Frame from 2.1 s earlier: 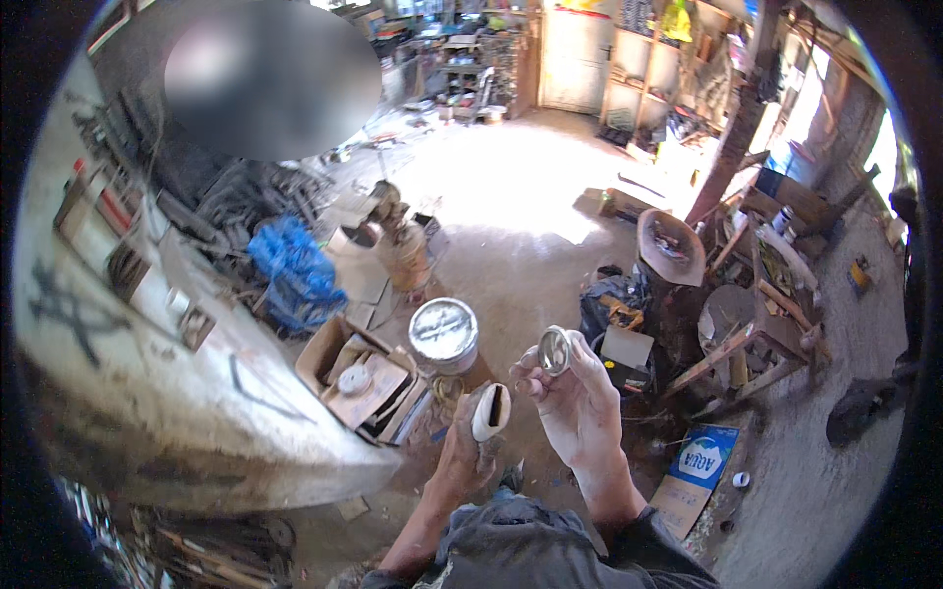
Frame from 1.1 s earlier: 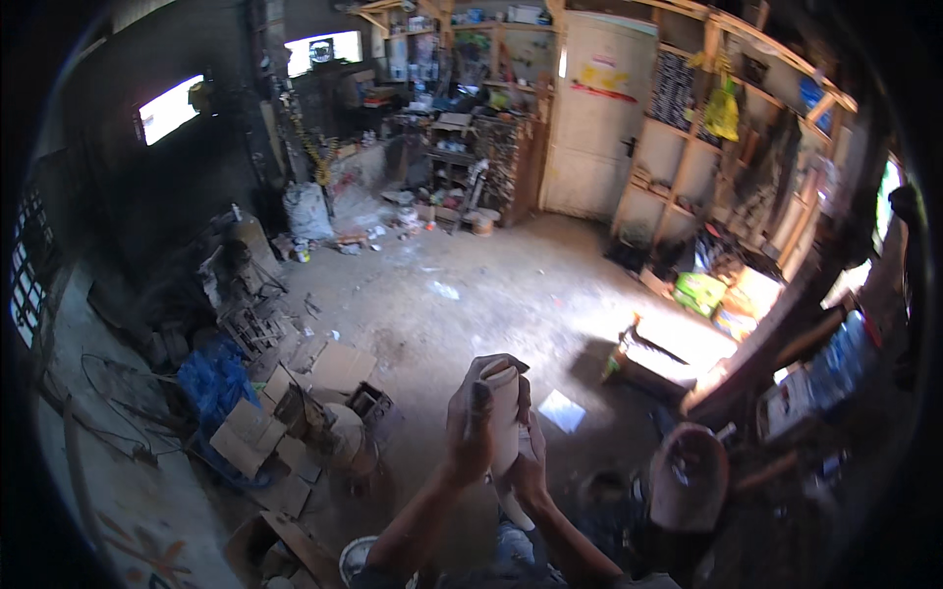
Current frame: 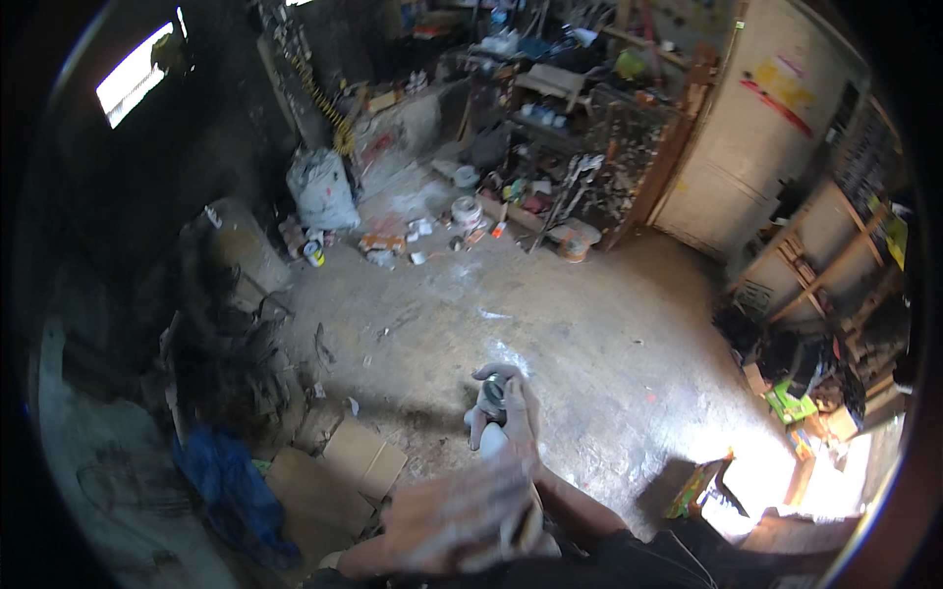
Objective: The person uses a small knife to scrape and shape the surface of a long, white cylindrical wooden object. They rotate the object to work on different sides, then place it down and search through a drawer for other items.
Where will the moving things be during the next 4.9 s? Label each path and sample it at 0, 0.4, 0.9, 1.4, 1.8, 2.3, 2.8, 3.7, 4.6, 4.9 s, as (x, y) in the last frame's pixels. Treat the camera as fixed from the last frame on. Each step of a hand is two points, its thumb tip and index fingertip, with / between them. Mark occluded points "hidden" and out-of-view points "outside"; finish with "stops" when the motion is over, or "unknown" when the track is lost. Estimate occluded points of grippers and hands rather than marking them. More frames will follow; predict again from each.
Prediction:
long white curved wooden sheath: (495, 445) (420, 179) (380, 82) (397, 63) (428, 47) (421, 60) (419, 54) (434, 68) (438, 63) (439, 60)
oval metal ring: (495, 389) (428, 208) (408, 129) (425, 47) (436, 40) (423, 60) (405, 46) (429, 65) (438, 63) (443, 54)
left hand: (529, 533)/(516, 474) (446, 176)/(420, 161) (392, 80)/(392, 76) (411, 57)/(414, 53) (434, 47)/(436, 40) (422, 61)/(429, 60) (416, 53)/(416, 52) (432, 70)/(434, 67) (443, 64)/(439, 67) (441, 59)/(440, 65)
right hand: (513, 381)/(479, 379) (431, 206)/(418, 212) (412, 123)/(406, 128) (428, 46)/(426, 44) (438, 39)/(445, 37) (433, 48)/(443, 47) (485, 64)/(488, 63) (506, 66)/(509, 65) (478, 59)/(481, 59) (446, 49)/(452, 49)

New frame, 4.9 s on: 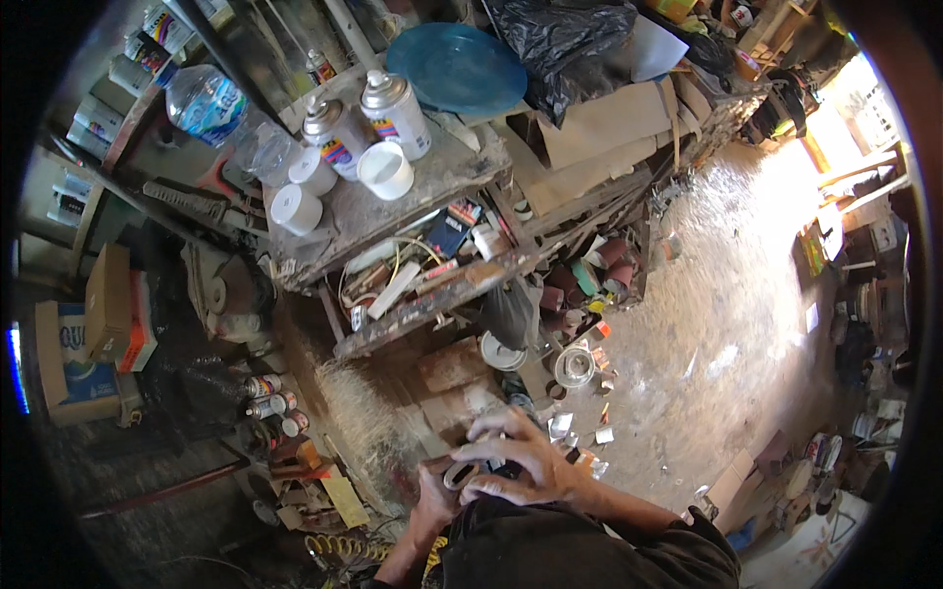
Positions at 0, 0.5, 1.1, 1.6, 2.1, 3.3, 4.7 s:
long white curved wooden sheath: (460, 476) (442, 577) outside (401, 493) (460, 450) (424, 454) (428, 466)
oval metal ring: (460, 474) (462, 544) outside (399, 487) (459, 447) (392, 477) (393, 495)
left hand: (486, 479)/(470, 465) (467, 569)/(464, 530) outside/(480, 575) (417, 497)/(406, 480) (471, 449)/(467, 453) (403, 466)/(394, 468) (413, 477)/(399, 475)
right hand: (480, 479)/(466, 449) outside/(528, 585) outside (508, 279)/(511, 256) (456, 250)/(451, 224) (455, 280)/(423, 264) (408, 366)/(475, 315)

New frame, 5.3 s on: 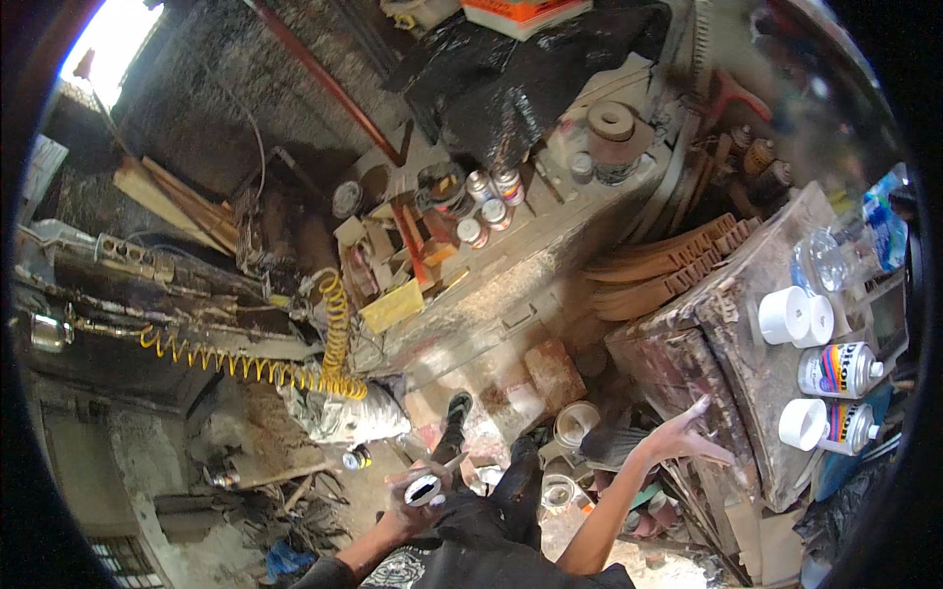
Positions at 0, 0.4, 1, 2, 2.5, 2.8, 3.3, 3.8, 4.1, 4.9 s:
long white curved wooden sheath: (436, 480) (415, 480) (375, 349) (395, 361) (424, 499) (423, 547) (434, 510) (433, 521) (466, 555) (531, 507)
oval metal ring: (423, 490) (405, 477) (365, 335) (356, 336) (395, 497) (403, 552) hidden hidden hidden hidden
worn wooden drawer: (715, 405) (733, 399) stops
left hand: (444, 496)/(438, 477) (442, 483)/(452, 478) (429, 394)/(427, 384) (384, 373)/(382, 367) (401, 507)/(404, 503) (424, 561)/(420, 560) (409, 536)/(422, 533) (406, 545)/(424, 548) (452, 553)/(466, 557) (541, 502)/(556, 499)
right hand: (705, 397)/(732, 462) (648, 453)/(671, 451) (445, 217)/(444, 195) (457, 519)/(456, 520) (358, 496)/(360, 494) (343, 496)/(345, 494) (371, 495)/(372, 491) (367, 495)/(366, 491) (459, 538)/(460, 536) (758, 478)/(766, 481)

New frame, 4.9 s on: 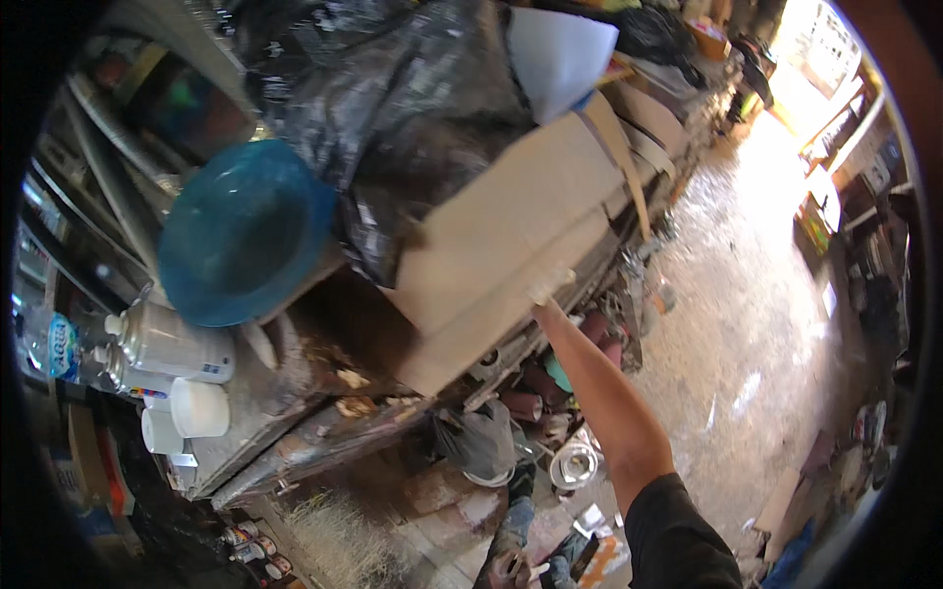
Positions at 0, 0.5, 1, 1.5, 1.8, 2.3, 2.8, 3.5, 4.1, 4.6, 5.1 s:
long white curved wooden sheath: (528, 571) (477, 567) (370, 549) (377, 527) (384, 515) (360, 500) (363, 490) (360, 500) stops
oval metal ring: hidden hidden (309, 564) (336, 537) (342, 523) (328, 503) (321, 475) (306, 485) stops
left hand: (528, 558)/(524, 542) (481, 553)/(474, 547) (329, 550)/(326, 548) (363, 522)/(341, 522) (362, 504)/(350, 504) (349, 488)/(343, 485) (346, 468)/(329, 462) outside outside outside unknown
right hand: (505, 270)/(513, 251) (529, 275)/(535, 264) (550, 321)/(542, 312) (663, 552)/(656, 548) (666, 547)/(660, 541) (632, 544)/(629, 537) (647, 535)/(645, 528) outside unknown

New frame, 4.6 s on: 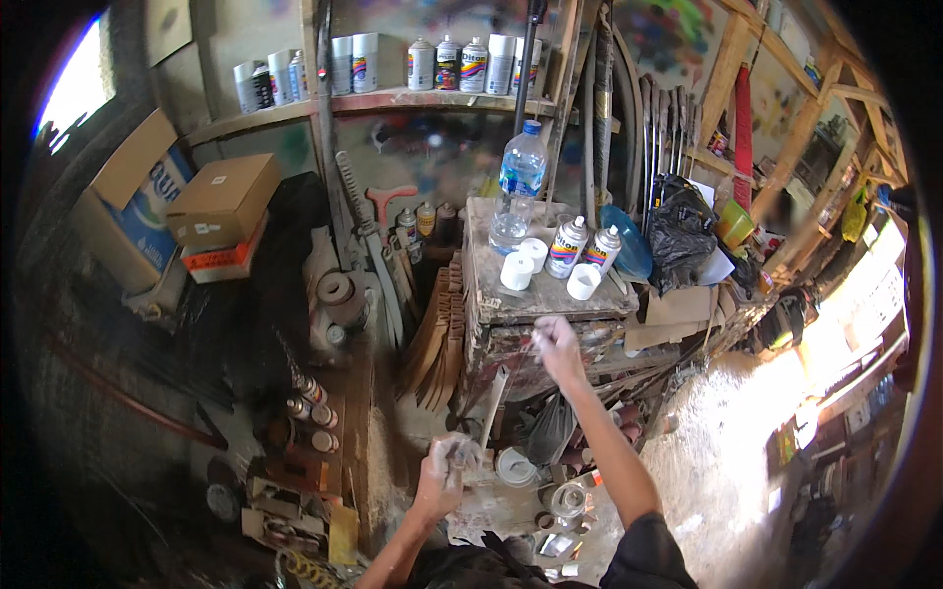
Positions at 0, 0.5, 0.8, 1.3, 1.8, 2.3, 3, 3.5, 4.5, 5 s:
small white glue bottle: (454, 454) (407, 370) (437, 340) (449, 314) (446, 307) (468, 333) (469, 343) (463, 320) (528, 349) (521, 368)
small thin knife blade: (510, 293) (510, 293) (510, 293) (520, 298) (540, 301) (555, 300) (554, 295) (485, 325) (528, 328) (540, 393)
left hand: (462, 452)/(466, 446) (411, 359)/(421, 370) (445, 332)/(446, 334) (448, 302)/(453, 308) (444, 296)/(458, 304) (459, 306)/(464, 302) (450, 308)/(452, 302) (471, 312)/(476, 310) (507, 372)/(516, 366) (525, 397)/(530, 381)
right hand: (536, 337)/(537, 332) (531, 306)/(551, 303) (534, 307)/(547, 313) (538, 308)/(540, 318) (567, 302)/(567, 311) (579, 301)/(582, 306) (556, 299)/(544, 304) (477, 342)/(476, 325) (514, 359)/(551, 326) (545, 425)/(552, 417)

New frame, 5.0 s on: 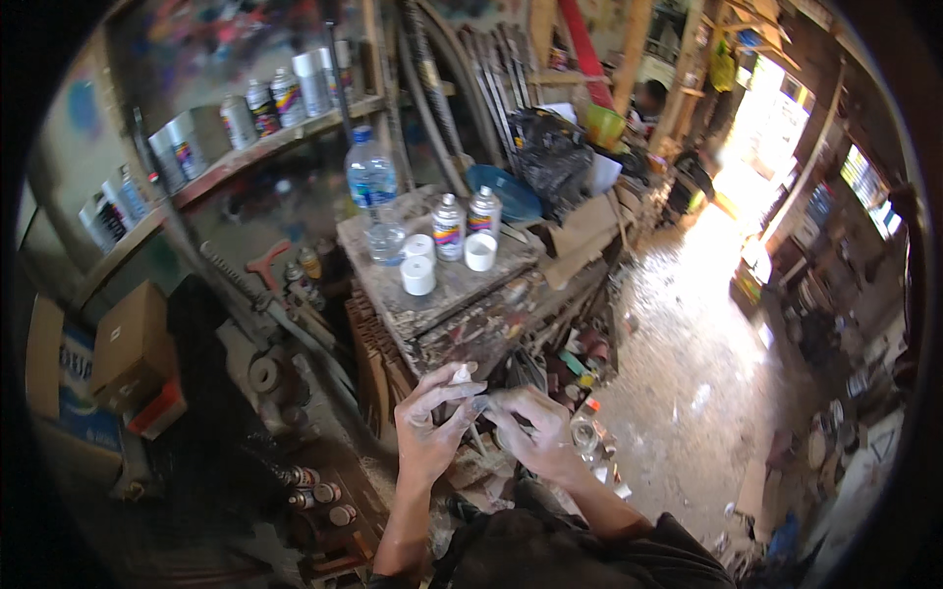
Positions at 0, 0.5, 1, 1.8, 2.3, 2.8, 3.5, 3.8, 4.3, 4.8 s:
worn wooden drawer: (483, 317) (483, 317) (475, 320) (505, 326) stops
small white glue bottle: (460, 378) (437, 401) (439, 446) (438, 402) (411, 418) (409, 437) (477, 405) (498, 401) (499, 431) (510, 427)
dark blue cigarette pack: hidden hidden hidden (511, 308) (511, 308) (503, 298) (507, 302) (529, 371) (508, 371) (518, 379)
left hand: (478, 403)/(474, 385) (443, 407)/(410, 396) (443, 450)/(414, 443) (450, 397)/(431, 393) (420, 410)/(400, 414) (419, 426)/(401, 430) (478, 384)/(477, 392) (509, 375)/(495, 374) (496, 400)/(475, 396) (510, 399)/(489, 394)
right hand: (512, 414)/(514, 403) (513, 333)/(506, 334) (489, 322)/(483, 323) (544, 374)/(537, 377) (528, 318)/(515, 299) (522, 307)/(513, 295) (527, 312)/(515, 300) (559, 377)/(549, 375) (527, 368)/(517, 342) (562, 297)/(554, 299)

